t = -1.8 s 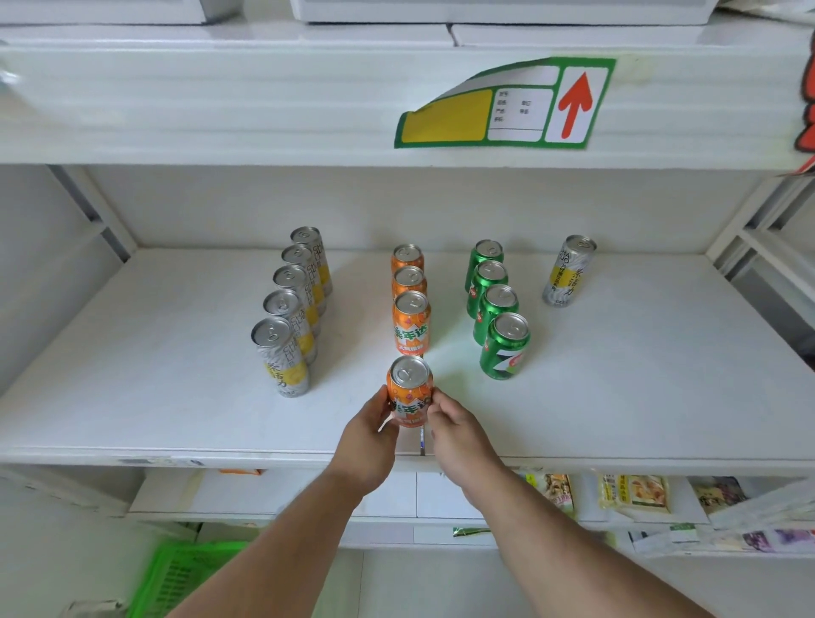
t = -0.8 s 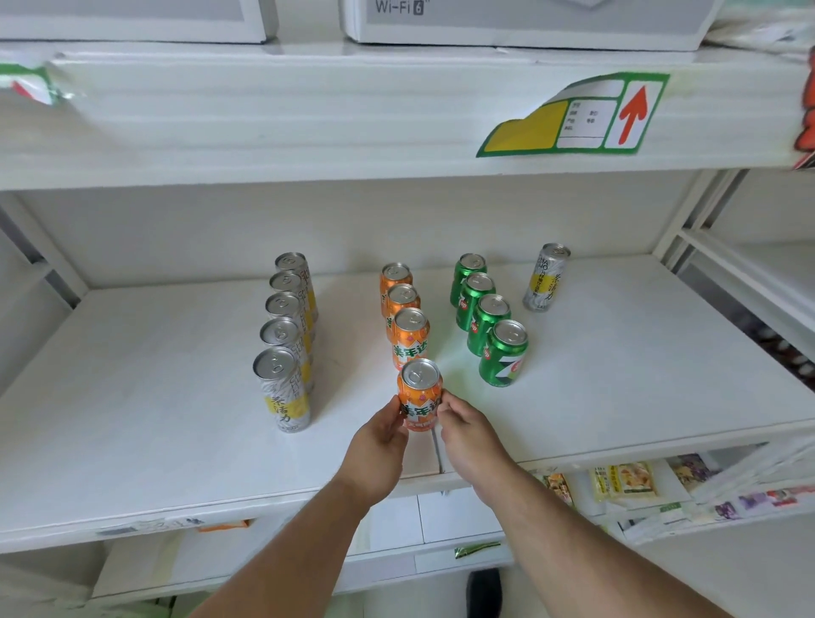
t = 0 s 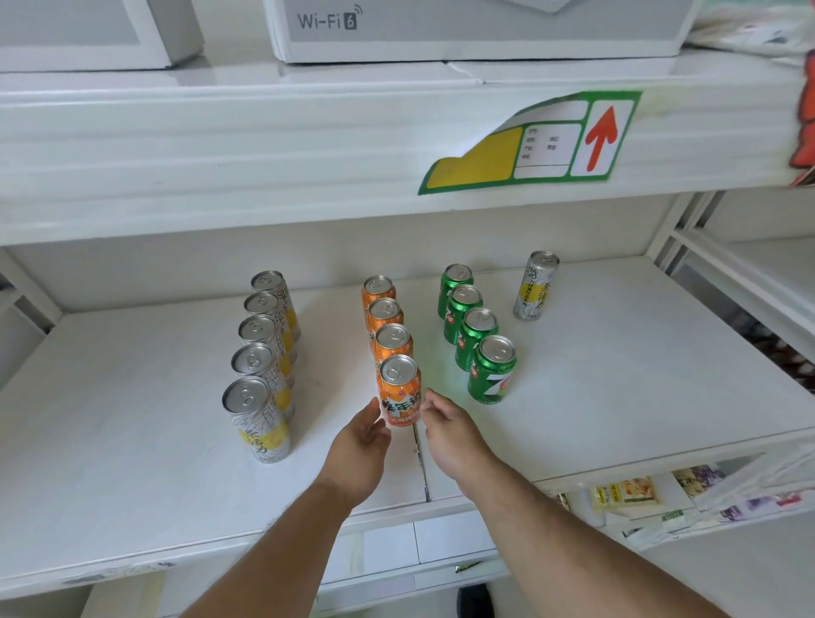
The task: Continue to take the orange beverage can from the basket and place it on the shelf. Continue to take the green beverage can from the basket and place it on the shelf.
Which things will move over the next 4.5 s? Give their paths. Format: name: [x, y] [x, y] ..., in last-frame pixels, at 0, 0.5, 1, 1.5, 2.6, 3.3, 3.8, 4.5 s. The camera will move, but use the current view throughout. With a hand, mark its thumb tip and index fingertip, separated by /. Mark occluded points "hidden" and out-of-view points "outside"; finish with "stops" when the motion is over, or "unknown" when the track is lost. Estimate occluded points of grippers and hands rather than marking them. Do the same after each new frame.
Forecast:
left hand: [382, 431]/[379, 401] [345, 478]/[328, 443] outside outside outside outside outside outside
right hand: [424, 400]/[422, 384] [391, 466]/[381, 464] outside outside outside outside outside outside

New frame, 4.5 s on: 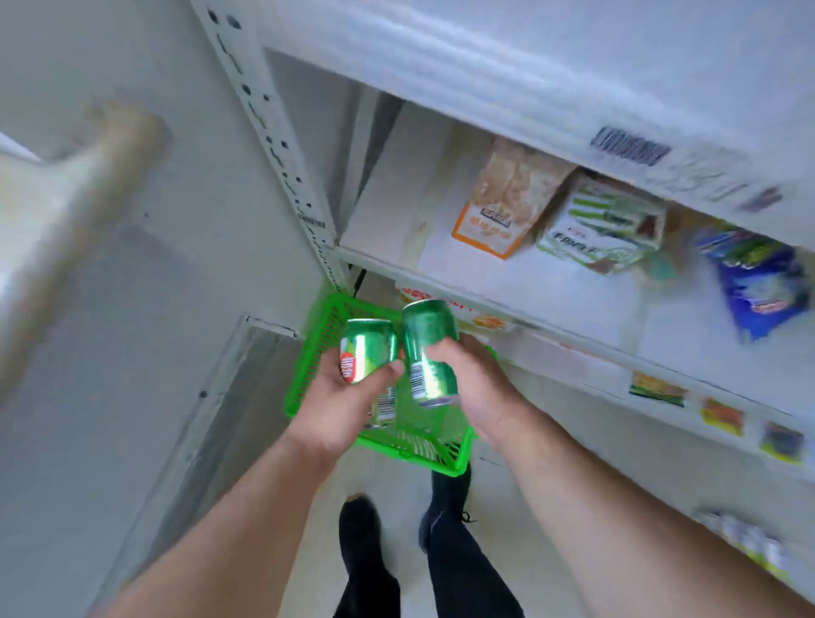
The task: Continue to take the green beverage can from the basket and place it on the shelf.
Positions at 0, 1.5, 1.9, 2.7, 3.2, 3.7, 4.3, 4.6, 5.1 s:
green 7-Up can: [369, 367] hidden hidden outside outside outside outside outside outside
green 7-Up can: [432, 353] hidden hidden outside outside outside stops

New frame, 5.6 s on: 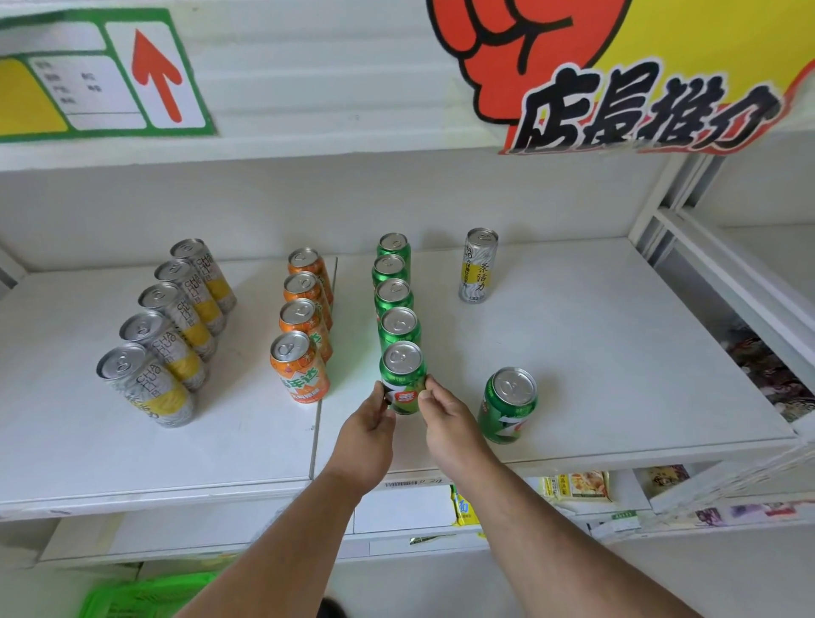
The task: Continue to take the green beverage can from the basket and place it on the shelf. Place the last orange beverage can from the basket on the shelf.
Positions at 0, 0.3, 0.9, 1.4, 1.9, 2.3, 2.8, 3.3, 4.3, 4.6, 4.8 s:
green 7-Up can: [508, 404] [508, 404] [508, 404] [461, 414] [410, 421] [405, 421] stops
left hand: [388, 413]/[390, 380] [389, 431]/[375, 396] [477, 444]/[465, 406] [439, 459]/[444, 415] [388, 462]/[394, 421] [384, 466]/[376, 423] [318, 524]/[300, 482] outside outside outside outside
right hand: [423, 391]/[426, 373] [432, 402]/[438, 383] [551, 434]/[551, 411] [486, 436]/[466, 436] [438, 430]/[415, 434] [432, 434]/[410, 427] [363, 532]/[367, 510] outside outside outside outside

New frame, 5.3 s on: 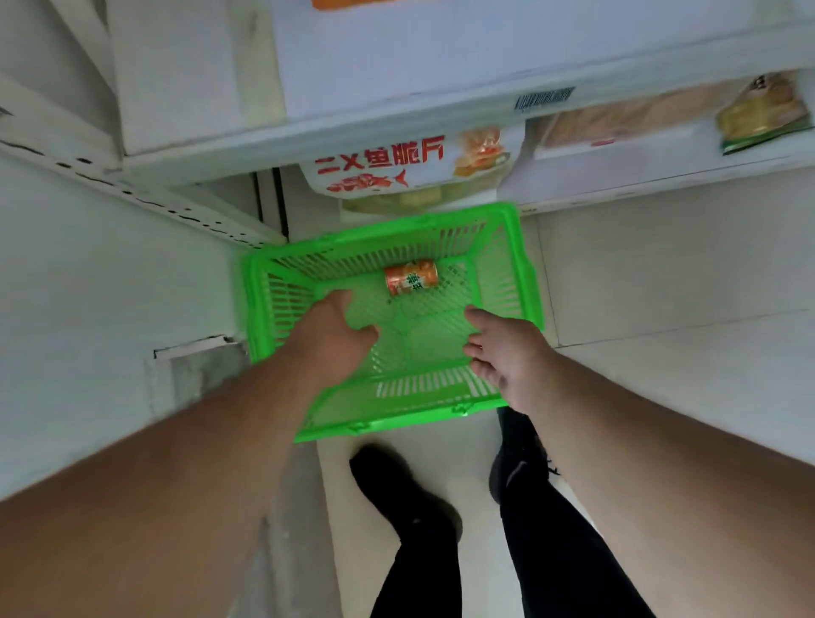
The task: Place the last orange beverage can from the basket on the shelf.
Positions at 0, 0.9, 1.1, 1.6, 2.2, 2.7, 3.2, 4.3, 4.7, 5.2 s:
orange soda can: [411, 278] [420, 279] [421, 281] [541, 198] hidden hidden hidden hidden hidden hidden
left hand: [377, 329]/[346, 291] [414, 304]/[405, 285] [421, 314]/[415, 296] [561, 292]/[508, 223] unknown
right hand: [461, 307]/[466, 334] [415, 268]/[421, 286] [420, 269]/[424, 283] [536, 156]/[549, 197] unknown

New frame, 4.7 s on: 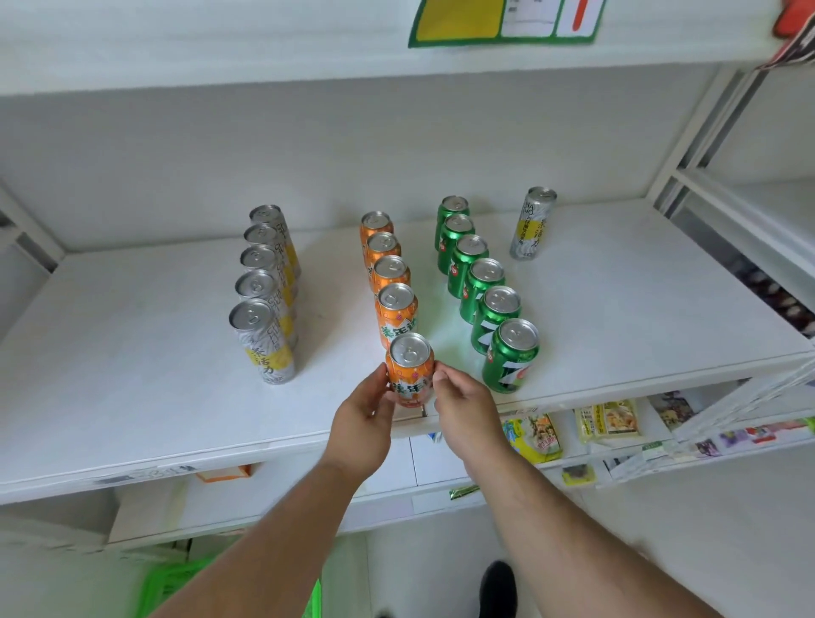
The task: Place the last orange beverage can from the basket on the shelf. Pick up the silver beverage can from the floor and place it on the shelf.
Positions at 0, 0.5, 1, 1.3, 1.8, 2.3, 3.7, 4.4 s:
left hand: [386, 397]/[389, 367] [389, 370]/[385, 348] [390, 383]/[374, 356] [416, 429]/[409, 406] [574, 571]/[548, 547] outside [613, 598]/[582, 587] [586, 603]/[561, 590]
right hand: [439, 374]/[423, 368] [434, 350]/[414, 354] [436, 358]/[433, 345] [457, 407]/[449, 402] outside outside [640, 595]/[637, 594] [598, 592]/[611, 593]

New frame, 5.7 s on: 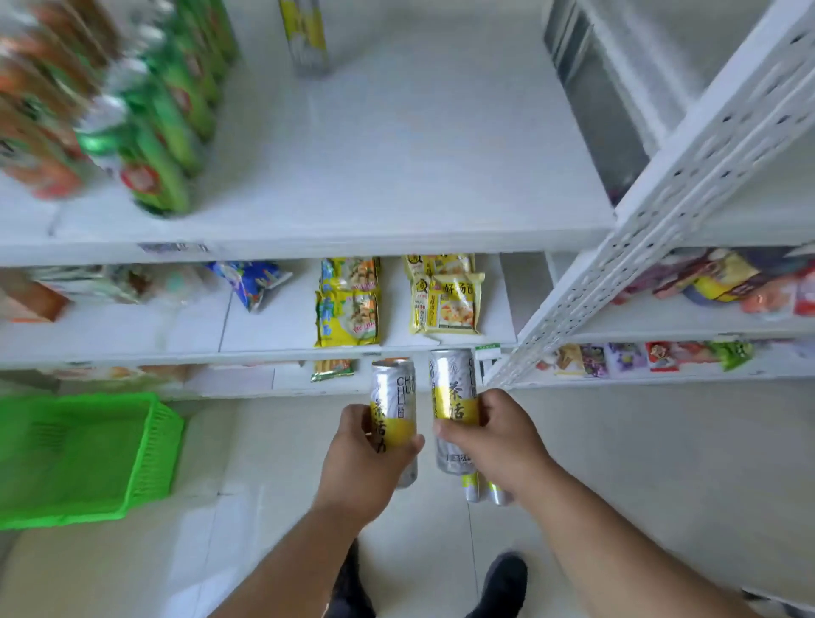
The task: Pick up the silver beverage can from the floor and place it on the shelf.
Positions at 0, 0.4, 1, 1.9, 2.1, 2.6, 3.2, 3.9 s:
slim silver and yellow can: [395, 420] [274, 309] [214, 179] [294, 132] [294, 139] [294, 136] [304, 134] [303, 67]
slim silver and yellow can: [455, 410] [404, 296] [337, 181] [394, 133] stops
left hand: [418, 436]/[384, 420] [316, 346]/[264, 316] [246, 217]/[214, 172] [323, 167]/[289, 135] [321, 189]/[290, 144] [276, 188]/[294, 133] [282, 168]/[302, 144] [289, 90]/[299, 92]
right hand: [437, 423]/[461, 412] [365, 330]/[419, 308] [300, 207]/[349, 189] [370, 165]/[398, 136] [366, 181]/[404, 163] [315, 169]/[310, 150] [325, 159]/[314, 172] [324, 82]/[305, 93]

